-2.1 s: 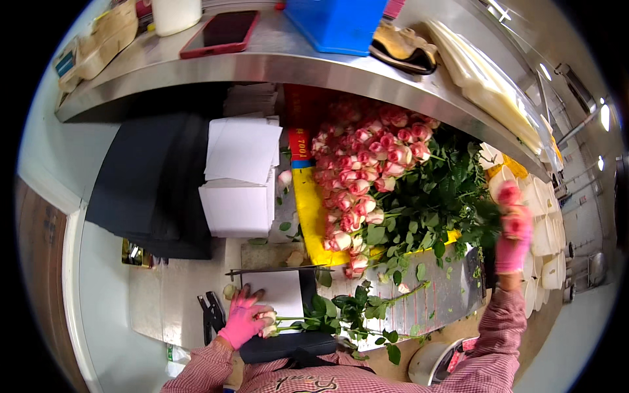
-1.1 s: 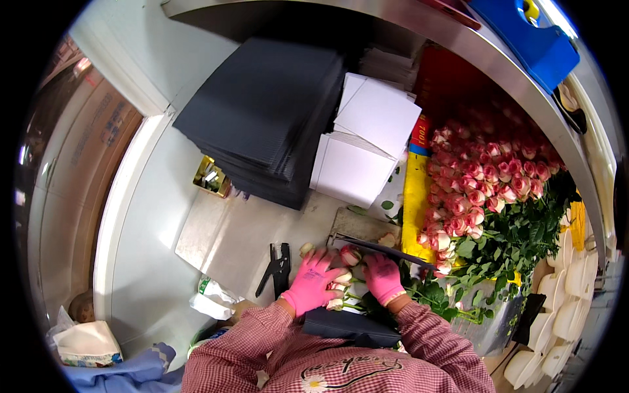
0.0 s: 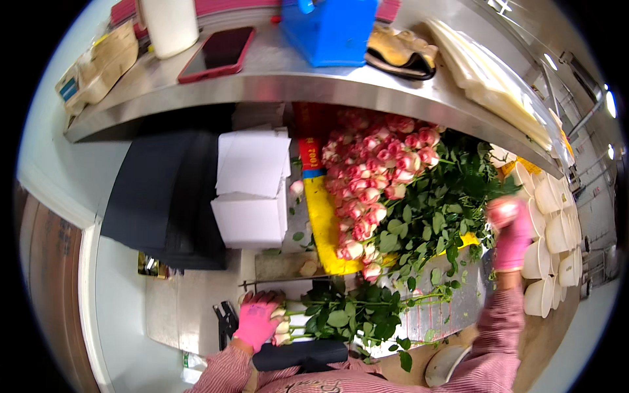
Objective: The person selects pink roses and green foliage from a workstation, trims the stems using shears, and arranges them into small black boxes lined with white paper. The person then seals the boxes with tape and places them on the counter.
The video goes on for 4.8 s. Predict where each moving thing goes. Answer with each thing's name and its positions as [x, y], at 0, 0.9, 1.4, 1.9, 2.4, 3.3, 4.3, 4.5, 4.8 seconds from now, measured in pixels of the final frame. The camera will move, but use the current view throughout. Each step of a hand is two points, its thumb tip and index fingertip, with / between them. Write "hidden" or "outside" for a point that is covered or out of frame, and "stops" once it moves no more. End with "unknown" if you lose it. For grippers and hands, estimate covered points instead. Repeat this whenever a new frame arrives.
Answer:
white paper sheet: [252, 163] [252, 163] [259, 170] [312, 319] [303, 310] [299, 303] stops
pink rose with leafy stem: [504, 212] [290, 293] [280, 296] hidden hidden hidden hidden hidden hidden
pink and cream rose: hidden hidden hidden hidden [379, 273] [292, 336] [283, 338] stops
pair of pink and cream roses: hidden hidden hidden hidden hidden hidden [395, 259] [381, 264] [386, 277]
left hand: [284, 319]/[281, 301] [286, 317]/[287, 299] [281, 322]/[289, 301] [275, 321]/[282, 298] [291, 340]/[304, 315] [278, 343]/[291, 323] [286, 343]/[285, 331] stops
right hand: [515, 206]/[500, 202] [292, 291]/[299, 287] [281, 204]/[276, 173] [340, 310]/[342, 303] [324, 310]/[335, 307] [321, 341]/[318, 332] [403, 257]/[402, 247] [393, 259]/[392, 246] [396, 277]/[393, 270]

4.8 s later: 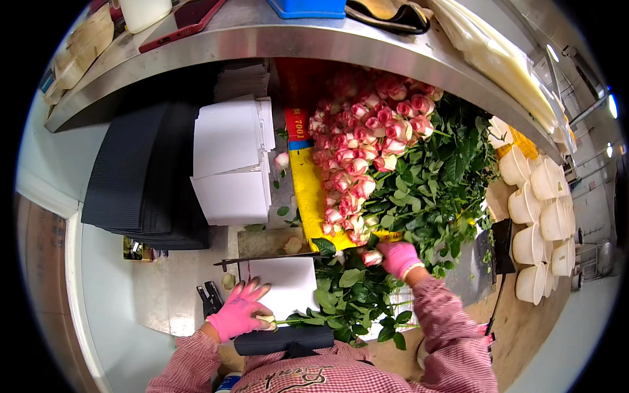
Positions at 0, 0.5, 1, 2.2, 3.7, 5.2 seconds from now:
pair of pink and cream roses: [371, 257] [451, 215] [365, 236] [281, 326] [262, 313] [262, 313]
pair of pink roses with leaves: hidden hidden hidden hidden [381, 242] [404, 225]
left hand: [271, 329]/[270, 315] [269, 331]/[267, 319] [268, 331]/[268, 318] [277, 336]/[272, 308] [269, 312]/[266, 290] [263, 319]/[260, 296]
right hand: [383, 256]/[380, 249] [459, 224]/[461, 207] [380, 240]/[380, 231] [302, 324]/[291, 312] [394, 244]/[389, 231] [438, 223]/[438, 201]

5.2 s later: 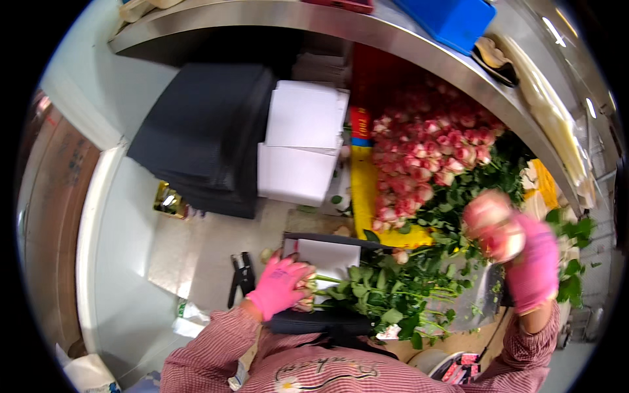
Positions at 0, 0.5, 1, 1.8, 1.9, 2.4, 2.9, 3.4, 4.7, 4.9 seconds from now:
black corrugated bouquet wrapper: [318, 322] [318, 322] [318, 322] [318, 322] [318, 322] [318, 322] [318, 322] [320, 319] [333, 278] [333, 282]
white paper sheet: [304, 116] [304, 116] [304, 116] [331, 120] [377, 91] [327, 286] [331, 295] [333, 287] hidden hidden
pair of pink roses with leaves: [494, 226] [325, 264] [317, 256] [313, 260] [313, 260] hidden hidden hidden hidden hidden
left hand: [308, 294]/[313, 270] [318, 298]/[320, 277] [316, 300]/[319, 281] [302, 285]/[321, 274] [298, 287]/[318, 276] [310, 287]/[318, 262] [328, 302]/[343, 282] [322, 298]/[341, 280] [305, 292]/[296, 287] [300, 293]/[289, 286]
right hand: [509, 234]/[512, 217] [334, 277]/[337, 263] [337, 259]/[336, 252] [367, 140]/[370, 118] [425, 146]/[427, 124] [369, 270]/[371, 269] [352, 281]/[357, 277] [350, 323]/[346, 297] [318, 308]/[323, 295] [308, 288]/[300, 261]

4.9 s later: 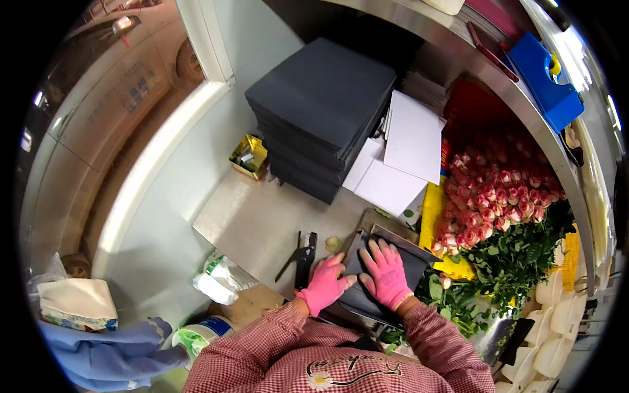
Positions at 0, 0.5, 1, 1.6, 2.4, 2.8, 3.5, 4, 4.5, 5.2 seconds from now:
black plier stapler: [304, 258] [311, 259] [328, 263] [430, 271] [431, 303] [435, 307] [448, 316] [454, 323] [456, 324] [462, 326]
left hand: [352, 281]/[341, 273] [312, 281]/[312, 256] [308, 271]/[322, 253] [410, 308]/[412, 274] [434, 267]/[408, 241] [448, 316]/[436, 290] [463, 327]/[450, 306] [464, 334]/[455, 308] [464, 338]/[458, 311] [467, 342]/[462, 310]
right hand: [364, 277]/[365, 249] [368, 271]/[372, 244] [373, 262]/[378, 236] [423, 297]/[433, 270] [439, 335]/[444, 306] [422, 353]/[434, 319] [468, 276]/[461, 273] [481, 306]/[480, 300] [499, 293]/[500, 282] [504, 274]/[501, 264]

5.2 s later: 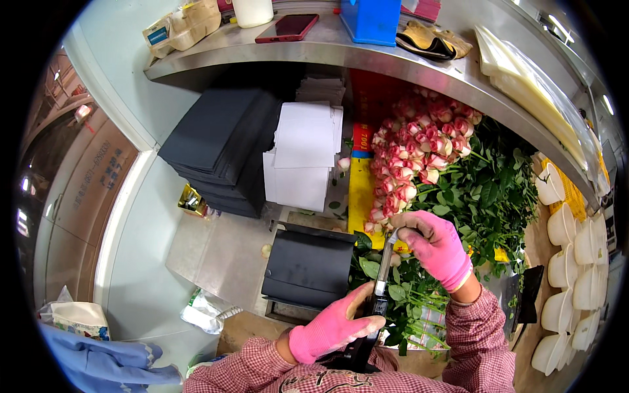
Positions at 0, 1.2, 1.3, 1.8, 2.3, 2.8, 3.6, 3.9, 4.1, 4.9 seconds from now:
black plier stapler: [378, 303] [167, 290] [166, 287] [172, 281] [178, 283] [172, 277] [176, 278] [165, 271] [162, 265] [243, 295]
strip of metal staples: hidden hidden hidden hidden hidden hidden hidden [173, 211] [164, 211] [246, 233]
left hand: [381, 319]/[381, 286] [163, 290]/[173, 281] [163, 293]/[172, 284] [166, 284]/[176, 277] [172, 285]/[182, 277] [168, 279]/[178, 269] [171, 279]/[183, 272] [161, 274]/[171, 265] [155, 267]/[173, 256] [235, 311]/[253, 282]
right hand: [404, 232]/[394, 222] [191, 220]/[192, 215] [202, 213]/[203, 209] [209, 212]/[211, 206] [207, 213]/[211, 208] [194, 209]/[197, 206] [210, 209]/[214, 209] [170, 212]/[175, 212] [162, 210]/[165, 213] [250, 227]/[249, 220]

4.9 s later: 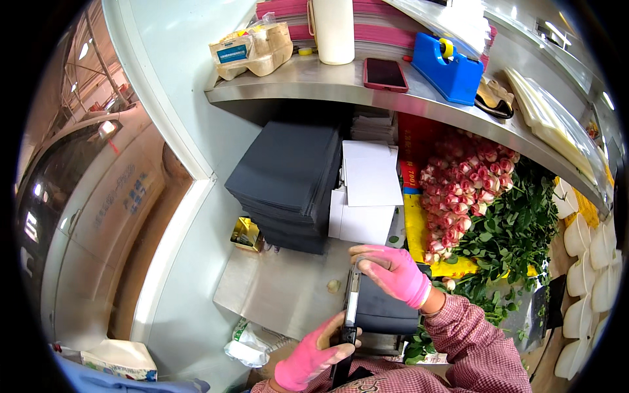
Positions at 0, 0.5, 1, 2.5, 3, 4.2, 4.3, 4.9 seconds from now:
black plier stapler: [349, 329] [350, 325] [351, 331] [449, 362] hidden [523, 299] [518, 295] [505, 303]
black corrugated bouquet wrapper: [388, 305] [388, 305] [388, 305] [413, 286] [417, 307] [510, 308] stops
left hand: [351, 345]/[351, 316] [352, 337]/[351, 311] [350, 326]/[345, 299] [378, 280]/[377, 269] [436, 315]/[431, 303] [488, 261]/[488, 251] [495, 276]/[495, 266] [492, 301]/[485, 301]
right hand: [362, 265]/[355, 258] [364, 282]/[357, 263] [357, 337]/[356, 301] [447, 362]/[445, 363] [517, 355]/[512, 347] [536, 302]/[529, 287] [533, 297]/[526, 283] [515, 293]/[509, 289]

